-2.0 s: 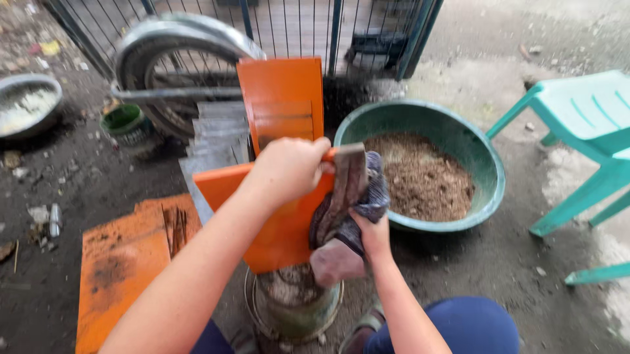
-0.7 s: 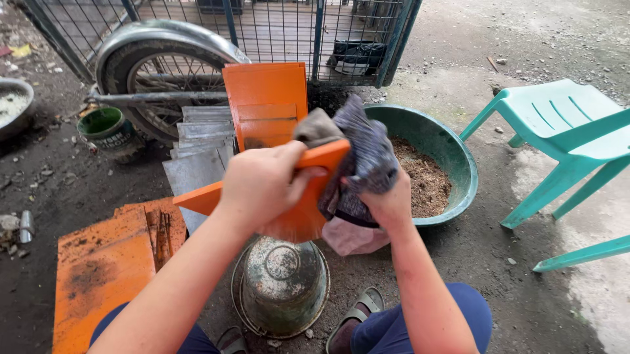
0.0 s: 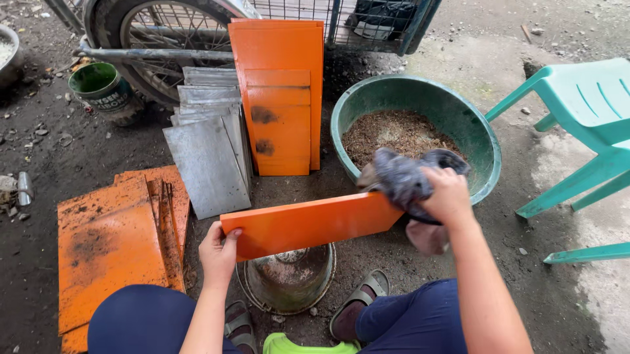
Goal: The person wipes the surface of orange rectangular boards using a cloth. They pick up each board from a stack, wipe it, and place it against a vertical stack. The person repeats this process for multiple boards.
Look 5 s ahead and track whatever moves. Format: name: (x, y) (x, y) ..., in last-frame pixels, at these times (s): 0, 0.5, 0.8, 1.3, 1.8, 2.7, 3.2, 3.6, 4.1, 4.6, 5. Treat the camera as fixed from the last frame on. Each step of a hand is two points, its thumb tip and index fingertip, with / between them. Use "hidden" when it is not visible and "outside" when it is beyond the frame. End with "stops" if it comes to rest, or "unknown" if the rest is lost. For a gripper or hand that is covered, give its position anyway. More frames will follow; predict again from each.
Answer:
clean orange board: (313, 224) (291, 224) (283, 227) (278, 219) (283, 221) (274, 225) (281, 225) (283, 222) (292, 235) (311, 241) (299, 244)
gray and pink cloth: (413, 192) (394, 191) (382, 187) (384, 202) (363, 225) (349, 252) (346, 258) (407, 216) (410, 205) (259, 231) (385, 213)
left hand: (238, 229)/(236, 225) (216, 255)/(212, 245) (213, 260)/(208, 250) (212, 214)/(197, 200) (278, 216)/(262, 207) (268, 221)/(251, 212) (273, 226)/(259, 217) (275, 247)/(282, 237) (210, 245)/(185, 243) (228, 266)/(230, 266) (221, 262)/(219, 267)
right hand: (414, 198)/(417, 171) (400, 185)/(399, 175) (386, 172)/(381, 165) (384, 204)/(395, 184) (356, 224)/(364, 213) (356, 227)/(349, 223) (352, 228)/(342, 234) (415, 211)/(411, 210) (410, 205)/(423, 196) (253, 266)/(248, 250) (377, 205)/(386, 193)

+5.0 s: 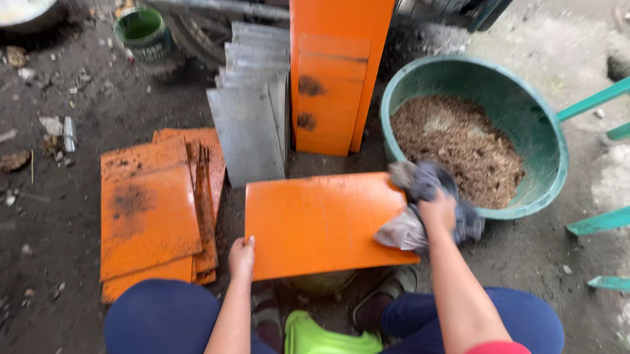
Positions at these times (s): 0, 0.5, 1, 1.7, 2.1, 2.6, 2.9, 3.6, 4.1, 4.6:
clean orange board: (330, 224) (318, 167) (325, 143) (332, 116) (332, 97) stops
orange board with dark stain: (148, 206) (148, 206) (148, 206) (148, 206) (148, 206) (148, 206) (148, 206) (143, 206) (148, 251) (88, 233)
gray and pink cloth: (428, 206) (406, 215) (320, 219) (316, 237) (318, 238) (334, 225) (344, 219) (347, 219) (343, 224) (363, 219)
left hand: (252, 231)/(248, 235) (278, 129)/(262, 131) unknown
right hand: (420, 197)/(432, 186) (412, 202)/(408, 195) (317, 250)/(306, 225) (300, 260)/(291, 248) (303, 264)/(295, 250) (328, 255)/(314, 228) (336, 247)/(326, 221) (338, 250)/(329, 224) (335, 252)/(326, 226) (370, 227)/(373, 203)

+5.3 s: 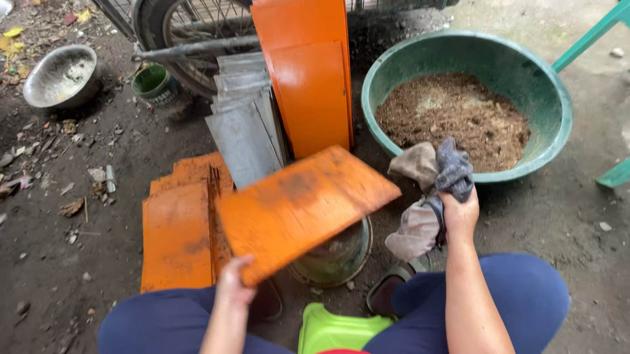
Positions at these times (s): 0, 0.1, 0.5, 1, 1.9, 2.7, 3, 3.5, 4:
orange board with dark stain: (300, 208) (316, 202) (323, 202) (320, 206) (357, 240) (352, 235) (339, 224) (347, 228) (351, 213)
gray and pink cloth: (431, 192) (434, 191) (320, 209) (394, 204) (315, 236) (464, 197) (403, 182) (361, 216) (458, 129)
left hand: (249, 252)/(250, 241) (272, 259)/(271, 245) (273, 256)/(272, 253) (270, 259)/(267, 258) (265, 250)/(262, 242) (270, 240)/(274, 248) (263, 241)/(270, 254) (277, 275)/(286, 275) (283, 262)/(293, 261)
right hand: (439, 186)/(454, 174) (438, 186)/(454, 171) (313, 239)/(303, 211) (382, 210)/(381, 191) (294, 264)/(281, 238) (471, 183)/(482, 168) (405, 167)/(420, 149) (357, 260)/(335, 236) (470, 116)/(474, 90)

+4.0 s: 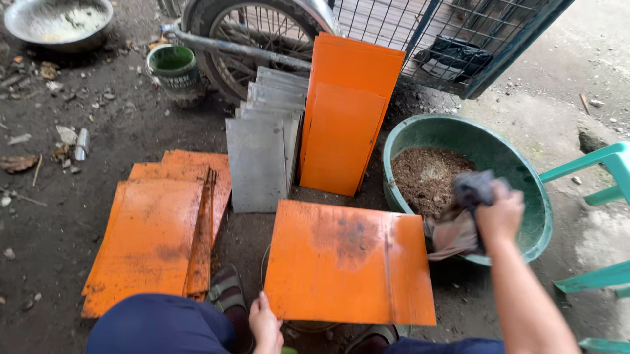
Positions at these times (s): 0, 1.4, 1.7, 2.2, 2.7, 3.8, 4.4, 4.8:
orange board with dark stain: (349, 261) (365, 270) (352, 271) (359, 262) (356, 272) (331, 279) (326, 274) (329, 264)
gray and pink cloth: (468, 211) (304, 262) (356, 207) (312, 263) (302, 222) (280, 256) (446, 271) (316, 280)
left hand: (261, 292)/(270, 294) (272, 326)/(273, 319) (270, 327)/(266, 320) (274, 301)/(271, 298) (271, 308)/(271, 305) (237, 295)/(229, 295) (249, 278)/(252, 283) (248, 283)/(251, 284)
right hand: (481, 204)/(490, 183) (292, 281)/(283, 258) (345, 203)/(342, 186) (305, 279)/(283, 250) (284, 232)/(282, 204) (268, 274)/(259, 242) (442, 253)/(463, 231) (292, 306)/(283, 274)

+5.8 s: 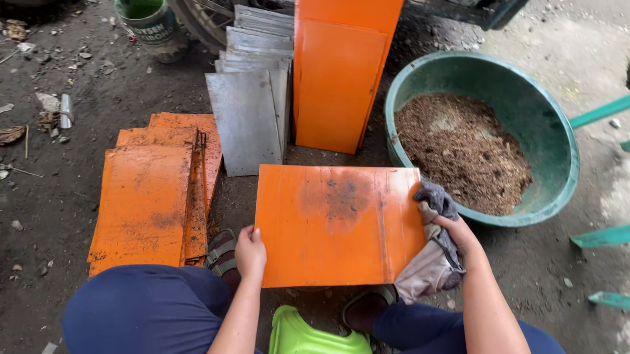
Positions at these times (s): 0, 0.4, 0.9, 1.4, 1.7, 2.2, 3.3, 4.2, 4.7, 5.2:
orange board with dark stain: (340, 226) (339, 200) (337, 192) (347, 186) (326, 189) (317, 195) (314, 185) (312, 186) (385, 123) (360, 167)
gray and pink cloth: (433, 241) (440, 221) (443, 223) (497, 200) (424, 143) (379, 171) (444, 195) (383, 241) (571, 152) (504, 160)
left hand: (256, 228)/(254, 229) (247, 184)/(249, 184) (235, 178)/(237, 175) (239, 176)/(240, 172) (239, 173)/(239, 170) (229, 172)/(227, 170) (196, 164)/(203, 161) (188, 159)/(190, 155) (227, 183)/(236, 177) (219, 172)/(188, 168)
right hand: (431, 214)/(429, 206) (441, 203)/(440, 183) (443, 207)/(449, 185) (498, 198)/(522, 169) (399, 173)/(426, 117) (368, 179)/(368, 144) (455, 192)/(461, 173) (410, 214)/(387, 208) (584, 161)/(564, 138) (505, 150)/(540, 115)

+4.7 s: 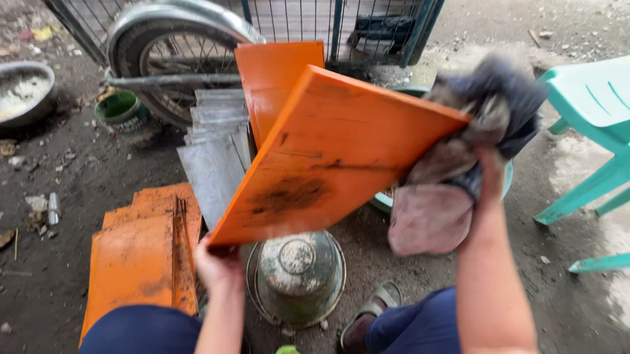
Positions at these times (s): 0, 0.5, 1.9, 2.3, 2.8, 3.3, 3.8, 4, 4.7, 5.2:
orange board with dark stain: (325, 157) (314, 197) (305, 196) (300, 194) (310, 195) (270, 221) (272, 296) (276, 291) (282, 237) (316, 235)
gray and pink cloth: (468, 148) (421, 165) (363, 270) (383, 197) (343, 294) (389, 236) (324, 234) (317, 240) (385, 221) (412, 221)
left hand: (205, 239)/(213, 232) (193, 228)/(165, 231) (321, 150)/(305, 141) (311, 150)/(294, 143) (314, 150)/(291, 142) (182, 190)/(174, 214) (198, 261)/(203, 274) (196, 268)/(204, 280) (185, 222)/(192, 228) (183, 236)/(208, 231)
right hand: (477, 152)/(461, 139) (418, 157)/(433, 126) (373, 242)/(376, 229) (381, 209)/(383, 195) (364, 254)/(352, 256) (400, 217)/(396, 214) (297, 258)/(309, 237) (299, 264)/(302, 231) (395, 192)/(385, 188) (420, 214)/(416, 204)

